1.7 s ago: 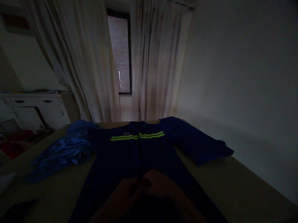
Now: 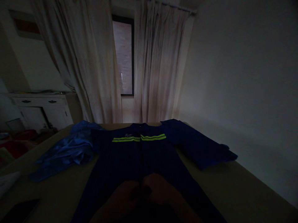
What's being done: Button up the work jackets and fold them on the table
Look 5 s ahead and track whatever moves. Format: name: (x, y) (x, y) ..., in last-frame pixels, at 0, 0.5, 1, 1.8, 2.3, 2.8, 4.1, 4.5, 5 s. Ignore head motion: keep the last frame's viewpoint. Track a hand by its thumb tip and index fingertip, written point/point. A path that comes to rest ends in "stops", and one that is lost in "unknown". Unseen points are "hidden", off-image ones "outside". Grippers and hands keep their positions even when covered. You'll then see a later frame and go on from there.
navy work jacket with neon stripes: (142, 172) (141, 172) (141, 174) (144, 178) (140, 171) (141, 165) (139, 165) (138, 169) (140, 168)
left hand: (138, 196)/(138, 197) (135, 197)/(137, 194) (140, 189)/(143, 184) unknown
right hand: (145, 197)/(145, 197) (141, 197)/(142, 193) (147, 168)/(146, 169) (153, 190)/(154, 188) (131, 165)/(134, 152) (136, 159)/(138, 151) (155, 140)/(151, 135) (132, 152)/(134, 144) (132, 152)/(134, 144)

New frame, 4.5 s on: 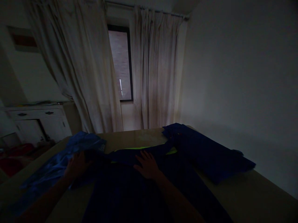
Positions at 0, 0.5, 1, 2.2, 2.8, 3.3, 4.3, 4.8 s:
navy work jacket with neon stripes: (142, 186) (144, 185) (150, 188) (150, 185) (152, 179) (151, 179) (152, 180) (151, 182)
left hand: (91, 158)/(86, 154) (99, 149)/(94, 151) (126, 158)/(133, 153) (112, 156)/(113, 150) (153, 167)/(154, 160) stops
right hand: (133, 166)/(135, 156) (134, 167)/(135, 157) (134, 167)/(136, 157) (143, 147)/(145, 142) (185, 140)/(193, 140) unknown

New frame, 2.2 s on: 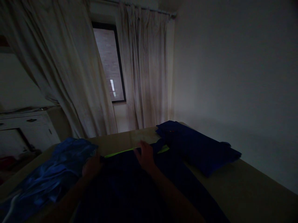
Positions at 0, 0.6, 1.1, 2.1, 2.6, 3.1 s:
navy work jacket with neon stripes: (144, 186) (147, 179) (145, 179) (146, 180) (146, 182) (143, 185)
left hand: (104, 160)/(105, 154) (147, 167)/(148, 160) stops
right hand: (136, 148)/(138, 142) (177, 137)/(185, 136) unknown

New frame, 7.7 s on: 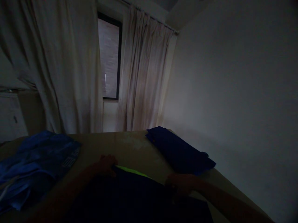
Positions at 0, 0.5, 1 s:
navy work jacket with neon stripes: (137, 199) (206, 172) (184, 160)
left hand: (114, 175)/(117, 164) (181, 187)/(177, 186) (128, 187)/(130, 185)
right hand: (174, 207)/(168, 194) (194, 130)/(194, 132) (127, 175)/(126, 165)

